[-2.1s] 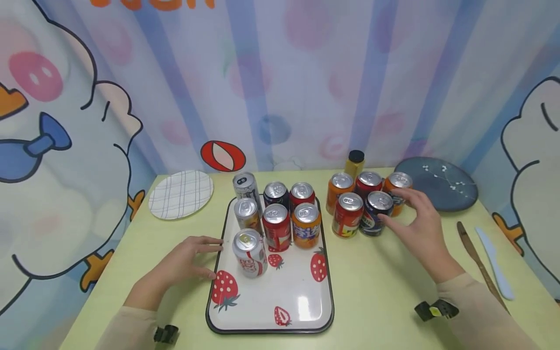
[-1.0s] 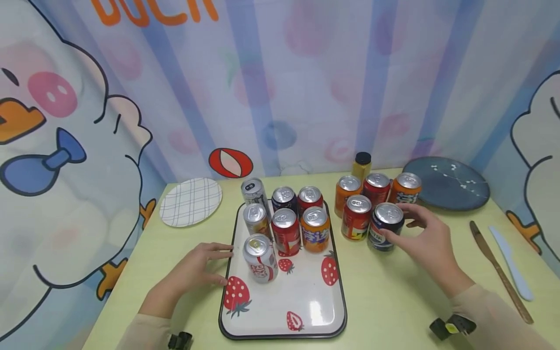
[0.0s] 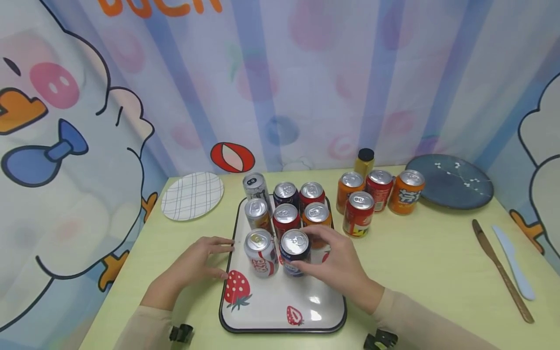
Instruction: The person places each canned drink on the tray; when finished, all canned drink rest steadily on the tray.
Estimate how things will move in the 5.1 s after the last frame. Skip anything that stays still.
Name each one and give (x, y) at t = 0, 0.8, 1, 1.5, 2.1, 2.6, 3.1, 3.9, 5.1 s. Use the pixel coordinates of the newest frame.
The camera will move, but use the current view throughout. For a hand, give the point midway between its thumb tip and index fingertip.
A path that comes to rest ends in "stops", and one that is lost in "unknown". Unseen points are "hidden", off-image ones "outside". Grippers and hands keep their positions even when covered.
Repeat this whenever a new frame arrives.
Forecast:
red can with yellow label: (359, 214) (359, 214) (359, 214) (359, 214) (357, 222) (335, 246) (322, 250) stops
right hand: (295, 242) (313, 239) (337, 228) (358, 204) (354, 211) (333, 230) (319, 237) (339, 231) (401, 180)

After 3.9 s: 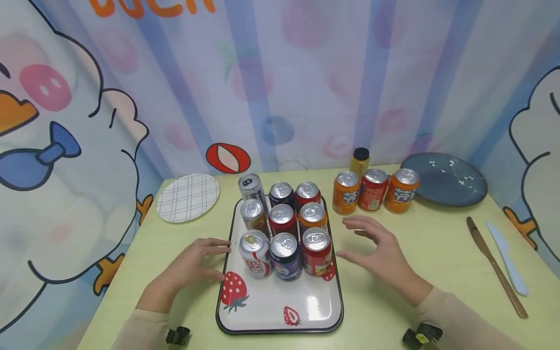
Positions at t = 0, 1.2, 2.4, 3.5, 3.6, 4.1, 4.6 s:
orange Fanta can: (402, 191) (402, 191) (342, 270) (258, 294) stops
right hand: (335, 231) (396, 179) (336, 256) (256, 284) (256, 285) (274, 279) (334, 224)

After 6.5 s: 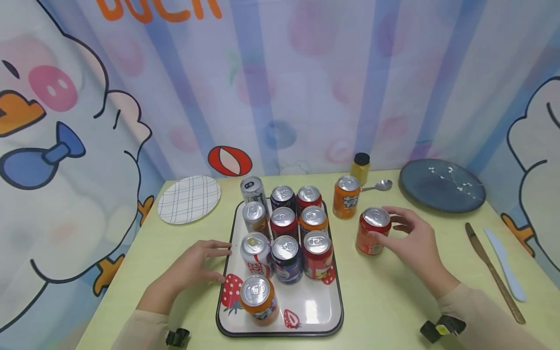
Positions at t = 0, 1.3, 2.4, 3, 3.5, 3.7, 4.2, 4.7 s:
red cola can: (373, 231) (296, 293) (294, 298) stops
orange Fanta can: (346, 196) (346, 196) (346, 196) (346, 196) (347, 197) (347, 197) (353, 217) (348, 262)
right hand: (368, 216) (295, 279) (336, 254) (351, 202) (343, 186) (342, 187) (349, 205) (344, 250)

